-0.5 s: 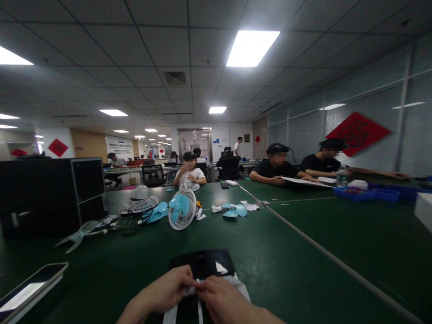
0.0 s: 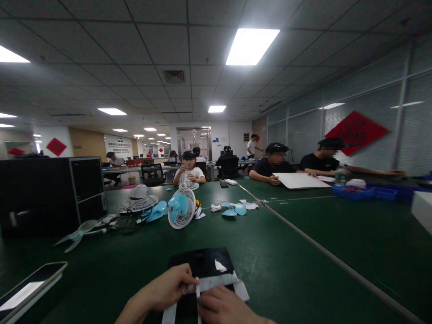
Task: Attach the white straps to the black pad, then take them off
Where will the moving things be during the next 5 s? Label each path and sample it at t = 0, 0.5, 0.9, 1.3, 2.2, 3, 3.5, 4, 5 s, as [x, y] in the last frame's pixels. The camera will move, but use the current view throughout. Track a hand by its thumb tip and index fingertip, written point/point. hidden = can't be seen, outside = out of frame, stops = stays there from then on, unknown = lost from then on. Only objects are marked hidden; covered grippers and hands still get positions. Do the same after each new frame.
left hand: [189, 287]/[198, 294] [190, 287]/[196, 295] [192, 288]/[196, 297] [194, 289]/[196, 298] [175, 292]/[191, 292] [168, 296]/[174, 290] [166, 298]/[172, 290] [164, 298]/[171, 289] [146, 258]/[139, 252]
right hand: [202, 323]/[198, 314] [199, 320]/[197, 307] [196, 314]/[196, 304] [197, 317]/[196, 307] [234, 284]/[226, 289] [238, 283]/[228, 283] [237, 283]/[228, 282] [239, 282]/[230, 282] [202, 261]/[198, 255]

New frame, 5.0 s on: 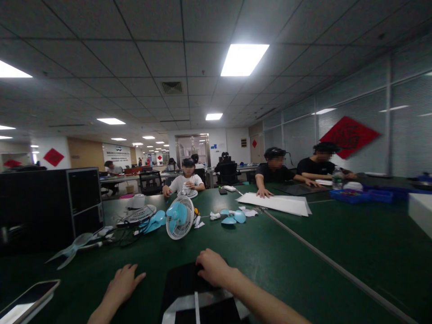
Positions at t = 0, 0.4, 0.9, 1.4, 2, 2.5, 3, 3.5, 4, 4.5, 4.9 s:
black pad: [199, 293] [205, 286] [301, 261] [321, 278] [330, 275] [330, 275] [330, 275] [330, 275] [330, 275] [330, 275] [320, 274]
white straps: [199, 300] [205, 281] [288, 248] [307, 263] [308, 265] [308, 265] [306, 264] [296, 253] [261, 235] [253, 247] [252, 245]
right hand: [200, 274]/[197, 267] [214, 258]/[212, 254] [301, 240]/[301, 243] [322, 254]/[324, 260] [337, 284]/[343, 291] [332, 286]/[336, 287] [337, 287]/[333, 286] [313, 263]/[305, 264] [273, 242]/[267, 243] [275, 250]/[274, 249] [324, 255]/[325, 259]

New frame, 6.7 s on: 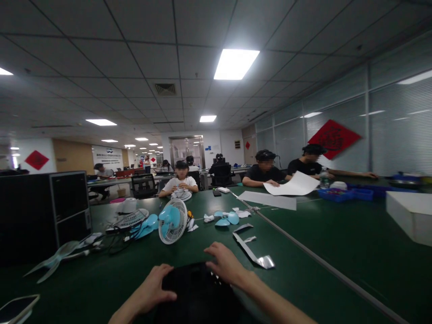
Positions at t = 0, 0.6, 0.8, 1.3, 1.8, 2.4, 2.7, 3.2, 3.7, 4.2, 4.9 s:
white straps: [244, 246] [244, 246] [251, 243] [255, 243] [257, 243] [231, 220] [194, 251] [188, 278] [191, 299] [191, 302] [191, 304]
left hand: [174, 297]/[174, 268] [166, 300]/[168, 271] [167, 299]/[168, 271] [168, 298]/[169, 271] [168, 299]/[169, 270] [168, 276]/[166, 257] [148, 246]/[156, 247] [167, 276]/[164, 288] [173, 307]/[155, 318] [173, 311]/[156, 318] [167, 313]/[161, 312]
right hand: [209, 264]/[205, 253] [256, 263]/[256, 255] [267, 256]/[265, 258] [271, 256]/[269, 256] [273, 250]/[270, 254] [253, 235]/[250, 234] [224, 257]/[223, 260] [222, 279]/[218, 280] [224, 289]/[221, 288] stops

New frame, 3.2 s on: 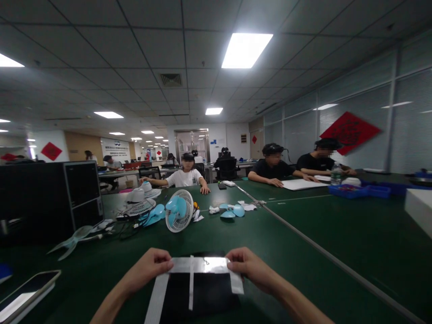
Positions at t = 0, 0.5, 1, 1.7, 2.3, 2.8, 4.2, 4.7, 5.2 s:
white straps: [195, 265] [198, 284] stops
left hand: [175, 261]/[172, 272] [181, 289]/[164, 298] [181, 293]/[165, 298] [175, 295]/[169, 293] [181, 294]/[197, 293] [182, 293]/[196, 294] [183, 293]/[197, 294] [182, 292]/[196, 293] [171, 297]/[183, 293]
right hand: [228, 267]/[225, 268] [230, 276]/[227, 276] [229, 278]/[225, 278] [228, 278]/[226, 277] [226, 272]/[222, 274] [198, 319]/[189, 306] outside/[192, 317] [207, 302]/[202, 303] [230, 283]/[224, 286]

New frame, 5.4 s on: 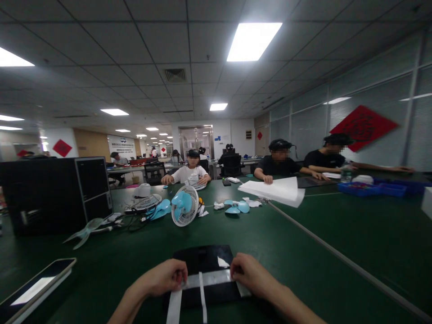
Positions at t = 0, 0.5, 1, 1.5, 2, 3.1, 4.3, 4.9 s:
black pad: [203, 274] [203, 274] [203, 274] [205, 279] [209, 275] [330, 272] stops
white straps: [204, 279] [203, 279] [204, 279] [203, 279] [210, 270] [314, 257] [312, 253] [268, 210]
left hand: [176, 289]/[185, 284] [173, 293]/[177, 287] [170, 294]/[174, 285] [160, 255]/[159, 248] [158, 256]/[151, 248] stops
right hand: [237, 276]/[231, 278] [236, 275]/[231, 277] [238, 273]/[233, 274] [208, 259]/[203, 250] [213, 243]/[212, 236] [331, 245]/[337, 251] [351, 275]/[345, 280] [293, 226]/[288, 226]

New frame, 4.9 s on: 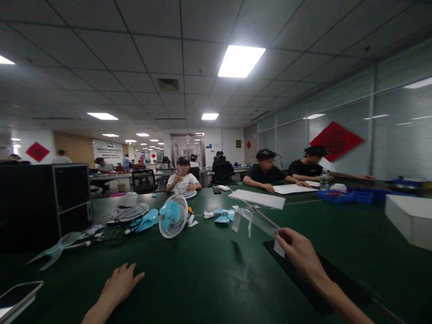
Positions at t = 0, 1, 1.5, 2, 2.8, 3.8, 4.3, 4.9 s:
black pad: [314, 277] [314, 277] hidden hidden [213, 291] [201, 296] [194, 295] [194, 297]
white straps: [255, 219] [250, 241] stops
left hand: [141, 273]/[135, 264] [141, 273]/[135, 263] [141, 273]/[135, 264] [141, 273]/[135, 264] [141, 273]/[134, 264] [181, 297]/[182, 265] [173, 300]/[174, 268] [170, 302]/[172, 270]
right hand: [278, 235]/[274, 234] [289, 242]/[290, 240] unknown

